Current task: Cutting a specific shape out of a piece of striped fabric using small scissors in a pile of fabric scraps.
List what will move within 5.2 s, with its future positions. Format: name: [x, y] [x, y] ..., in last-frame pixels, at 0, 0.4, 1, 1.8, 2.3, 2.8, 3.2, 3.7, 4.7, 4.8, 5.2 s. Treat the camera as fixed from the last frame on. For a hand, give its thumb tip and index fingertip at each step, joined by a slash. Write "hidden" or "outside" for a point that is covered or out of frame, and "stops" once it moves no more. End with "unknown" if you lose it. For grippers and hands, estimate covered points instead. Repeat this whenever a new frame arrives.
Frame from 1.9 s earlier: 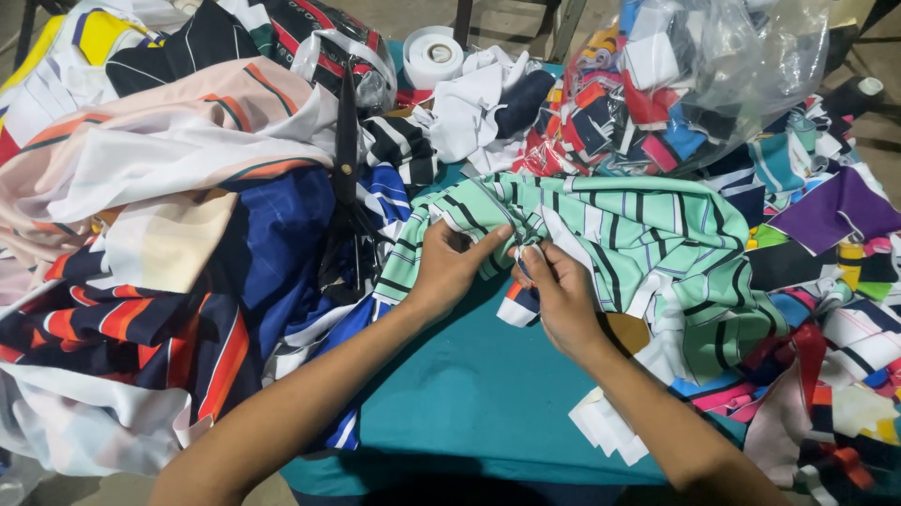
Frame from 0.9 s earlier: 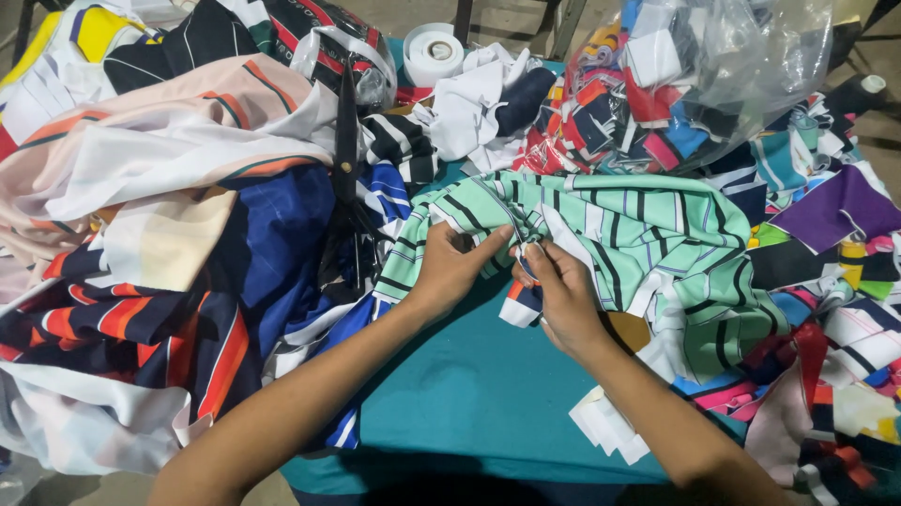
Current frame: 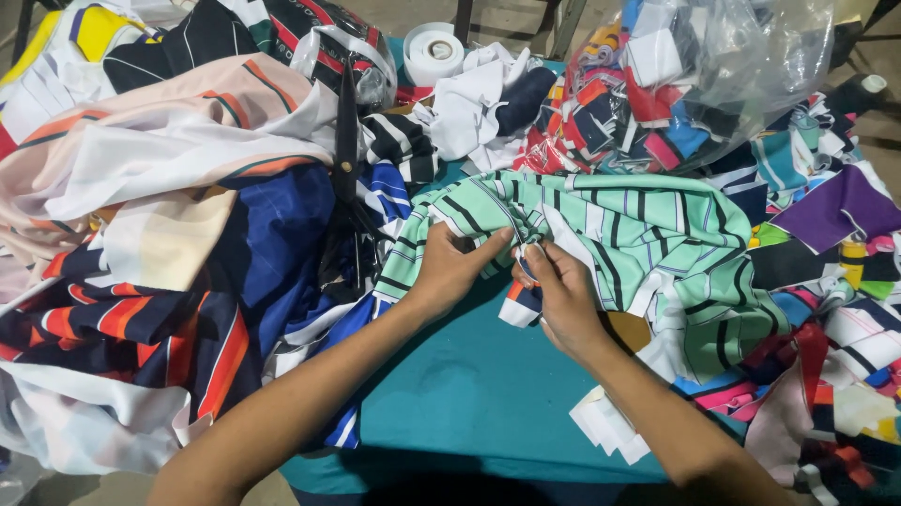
right hand: [528, 245]/[510, 260] [527, 244]/[513, 261] [528, 244]/[521, 272] [527, 245]/[524, 273] [528, 244]/[523, 271] stops

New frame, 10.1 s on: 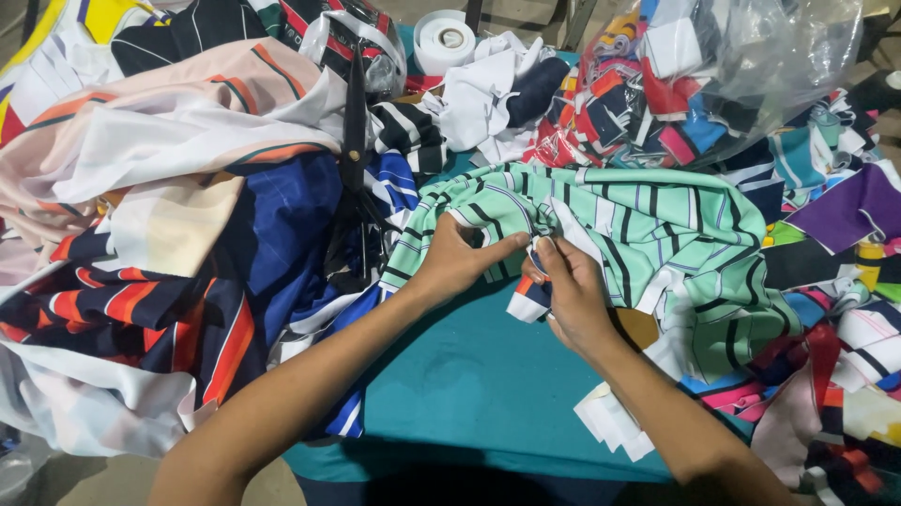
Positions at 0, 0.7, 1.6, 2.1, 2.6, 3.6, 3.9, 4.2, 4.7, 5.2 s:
left hand: [529, 235]/[524, 209] [522, 215]/[516, 197] [523, 232]/[523, 214] [524, 233]/[522, 222] [521, 239]/[521, 216] [525, 244]/[523, 206] [528, 248]/[525, 209] [518, 215]/[511, 192] [528, 237]/[526, 205] [527, 242]/[529, 209]
right hand: [540, 238]/[523, 256] [535, 241]/[516, 253] [538, 241]/[520, 255] [535, 239]/[526, 265] [536, 241]/[525, 258] [537, 242]/[519, 252] [538, 242]/[521, 256] [545, 237]/[522, 248] [539, 242]/[526, 267] [541, 240]/[536, 271]

